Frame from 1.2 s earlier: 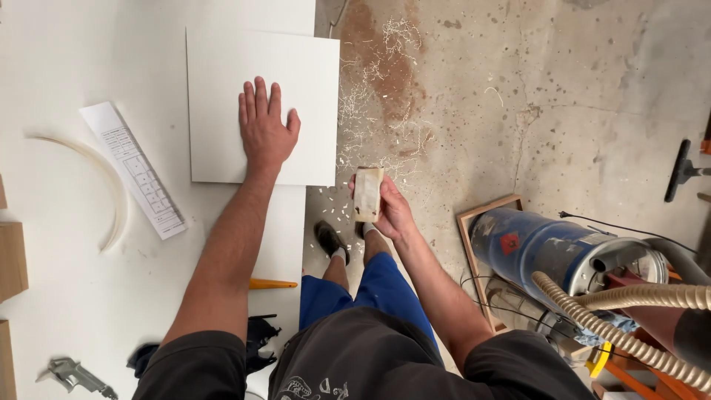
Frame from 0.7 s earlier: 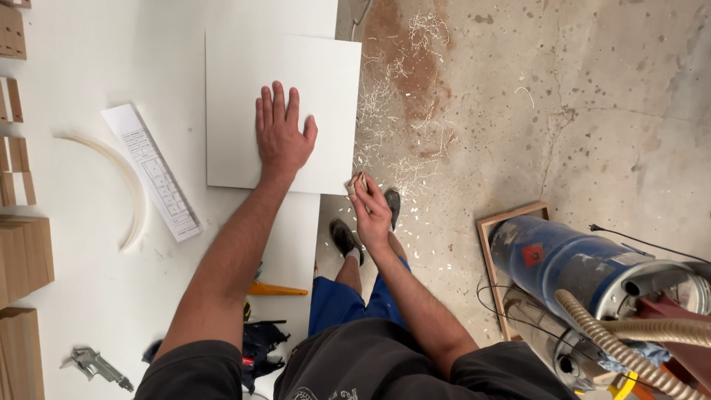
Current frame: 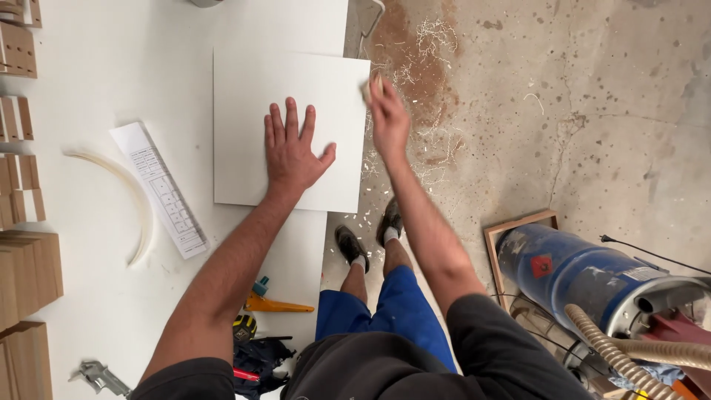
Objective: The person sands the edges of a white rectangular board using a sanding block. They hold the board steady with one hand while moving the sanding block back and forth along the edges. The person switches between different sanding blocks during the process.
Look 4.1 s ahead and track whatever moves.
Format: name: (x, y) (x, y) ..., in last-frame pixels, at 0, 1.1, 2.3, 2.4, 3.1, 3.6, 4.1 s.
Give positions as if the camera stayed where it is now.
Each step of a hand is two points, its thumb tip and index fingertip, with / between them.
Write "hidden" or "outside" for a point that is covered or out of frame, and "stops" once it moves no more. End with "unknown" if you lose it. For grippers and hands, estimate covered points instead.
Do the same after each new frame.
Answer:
wooden sanding block: (373, 89) (374, 84) (370, 148) (366, 204) (365, 188) (304, 246) (307, 249)
right hand: (366, 121)/(367, 110) (367, 86)/(369, 71) (365, 174)/(364, 166) (366, 205)/(362, 197) (362, 200)/(359, 186) (300, 261)/(298, 250) (282, 320)/(282, 312)

